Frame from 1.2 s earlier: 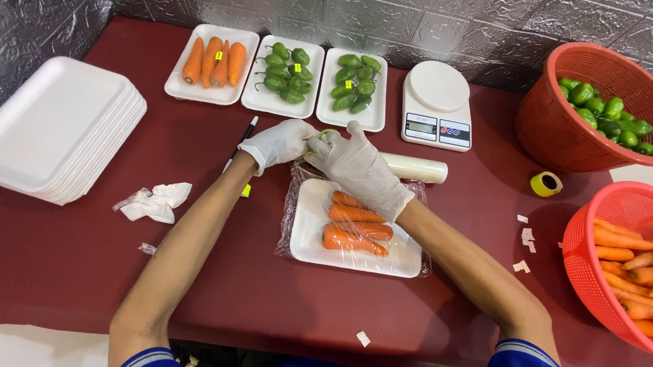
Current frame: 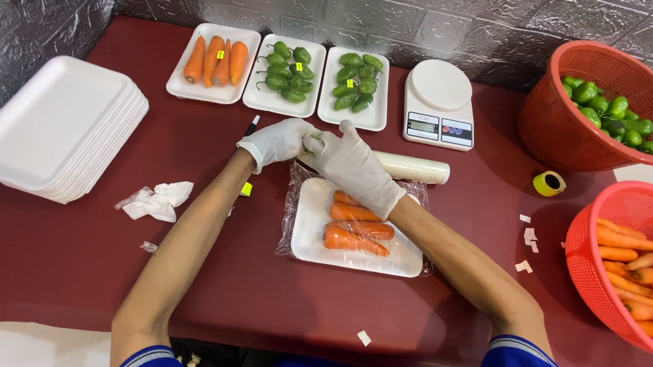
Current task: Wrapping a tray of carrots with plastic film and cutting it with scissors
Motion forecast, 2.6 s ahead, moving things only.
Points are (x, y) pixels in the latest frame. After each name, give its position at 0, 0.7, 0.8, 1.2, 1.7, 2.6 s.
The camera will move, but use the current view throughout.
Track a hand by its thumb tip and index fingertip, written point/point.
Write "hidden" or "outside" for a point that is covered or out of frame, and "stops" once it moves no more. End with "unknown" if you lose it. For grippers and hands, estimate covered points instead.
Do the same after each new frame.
roll of plastic film: (381, 164) (368, 159) (370, 158) (314, 139) (232, 116) (239, 108)
green-handled scissors: (317, 138) (408, 146) (421, 154) (453, 176) (470, 186) (480, 192)
left hand: (314, 148)/(329, 149) (337, 149)/(339, 139) (341, 161)/(340, 141) (270, 134)/(278, 120) (190, 108)/(201, 93) (377, 179)/(381, 171)
right hand: (322, 154)/(316, 156) (411, 153)/(400, 145) (425, 162)/(414, 149) (460, 190)/(451, 168) (470, 202)/(477, 184) (424, 189)/(422, 197)

